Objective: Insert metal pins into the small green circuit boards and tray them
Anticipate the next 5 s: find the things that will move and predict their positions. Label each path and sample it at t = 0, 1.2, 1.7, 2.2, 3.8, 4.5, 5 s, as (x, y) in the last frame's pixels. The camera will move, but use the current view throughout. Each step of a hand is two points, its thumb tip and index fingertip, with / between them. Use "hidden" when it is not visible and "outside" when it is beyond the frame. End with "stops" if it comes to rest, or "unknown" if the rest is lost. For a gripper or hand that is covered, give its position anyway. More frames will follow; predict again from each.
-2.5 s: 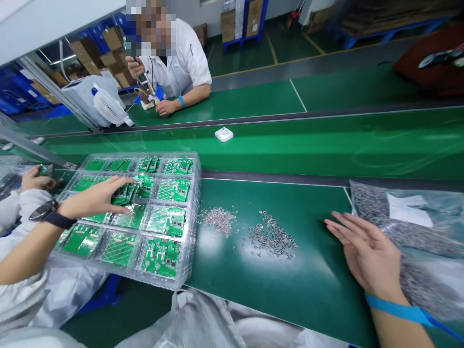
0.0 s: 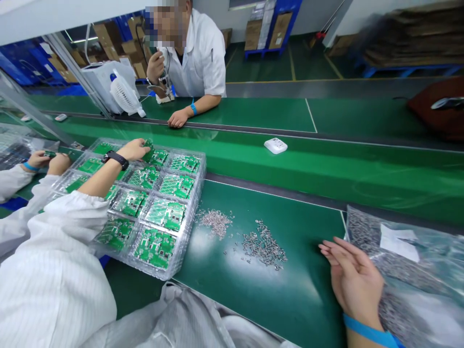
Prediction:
stack of green circuit boards: (147, 147) (80, 225) (87, 218) (103, 189) (110, 168) (117, 165) (129, 148)
left hand: (156, 141)/(149, 143) (91, 216)/(89, 215) (99, 217)/(89, 207) (107, 187)/(101, 183) (121, 166)/(114, 165) (123, 165)/(128, 155) (135, 154)/(129, 143)
right hand: (329, 245)/(334, 238) (321, 246)/(327, 242) (321, 247)/(326, 242) (321, 245)/(326, 241) (316, 241)/(317, 239) stops

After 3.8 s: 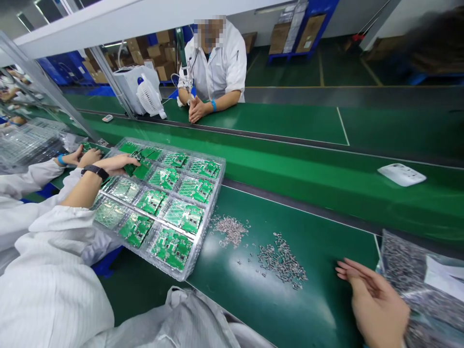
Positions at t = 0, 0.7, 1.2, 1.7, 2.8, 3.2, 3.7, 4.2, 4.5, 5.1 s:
stack of green circuit boards: (133, 166) (140, 164) (150, 148) (156, 146) (310, 236) (306, 236) (316, 232) (300, 236) (304, 234) (305, 232)
left hand: (144, 165)/(136, 163) (145, 164)/(150, 156) (155, 155)/(150, 144) (164, 151)/(156, 144) (333, 238)/(313, 217) (322, 221)/(310, 225) (319, 213)/(309, 220) (310, 207)/(303, 218) (312, 210)/(307, 222) (306, 205)/(302, 216)
right hand: (342, 263)/(342, 261) (342, 264)/(340, 260) (345, 265)/(341, 259) (346, 264)/(340, 258) (297, 243)/(324, 212) (295, 242)/(314, 217) (308, 238)/(342, 215) (282, 243)/(305, 215) (290, 242)/(316, 214) (291, 243)/(321, 216)

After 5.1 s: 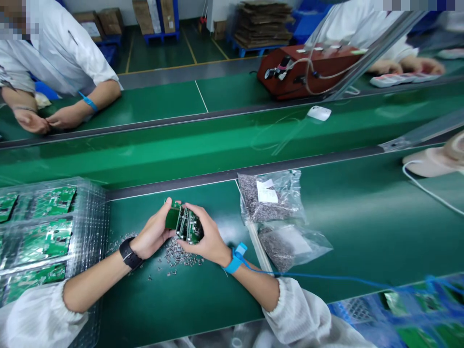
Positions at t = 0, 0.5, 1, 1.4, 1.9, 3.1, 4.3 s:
stack of green circuit boards: (185, 222) (186, 225) (189, 228) (186, 225) (187, 225) (187, 225) (130, 194)
left hand: (176, 197)/(185, 203) (181, 204)/(189, 207) (187, 211)/(195, 207) (195, 221)/(194, 206) (194, 220)/(193, 202) (196, 214)/(195, 210) (140, 204)/(134, 184)
right hand: (179, 239)/(186, 203) (179, 238)/(183, 201) (179, 240)/(185, 204) (173, 250)/(187, 201) (174, 254)/(188, 204) (172, 254)/(186, 205) (186, 235)/(195, 201)

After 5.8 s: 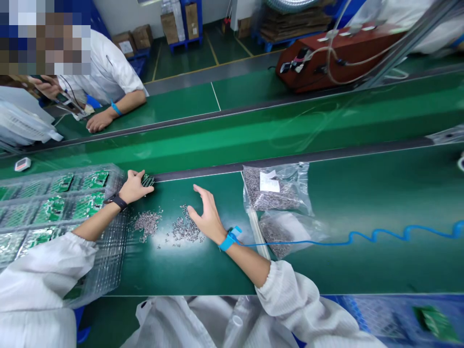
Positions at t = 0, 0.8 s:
stack of green circuit boards: (146, 181) (137, 189)
left hand: (153, 188)/(144, 172) (136, 181)/(139, 173)

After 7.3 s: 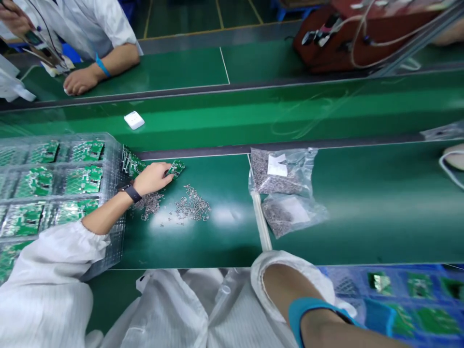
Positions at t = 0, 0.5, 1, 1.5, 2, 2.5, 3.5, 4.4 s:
single green circuit board: (175, 169) (177, 168) (180, 167) (173, 155) (181, 169) (185, 176) (187, 181) (184, 182)
left hand: (174, 174)/(168, 176) (174, 175)/(169, 178) (177, 172)/(178, 174) (170, 162)/(179, 156) (188, 172)/(187, 168) (196, 175)/(194, 173) (200, 172)/(197, 178) (199, 173)/(194, 179)

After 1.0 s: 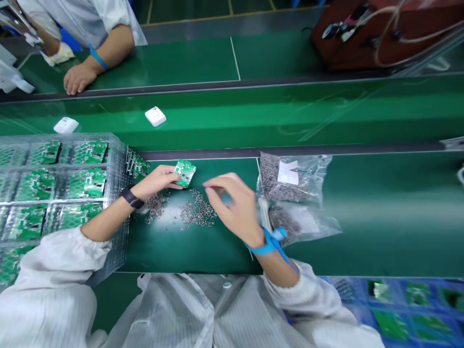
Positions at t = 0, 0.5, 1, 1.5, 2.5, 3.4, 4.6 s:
single green circuit board: (184, 173) (178, 161) (186, 176) (190, 182) (191, 188) stops
left hand: (182, 178)/(183, 180) (175, 169)/(184, 163) (194, 180)/(192, 175) (201, 182)/(198, 179) (205, 180)/(201, 185) stops
right hand: (205, 188)/(198, 186) (196, 188)/(193, 189) (205, 177)/(204, 173) (208, 175)/(207, 174) (207, 185)/(200, 186) (206, 187)/(196, 185) (207, 187)/(204, 192)

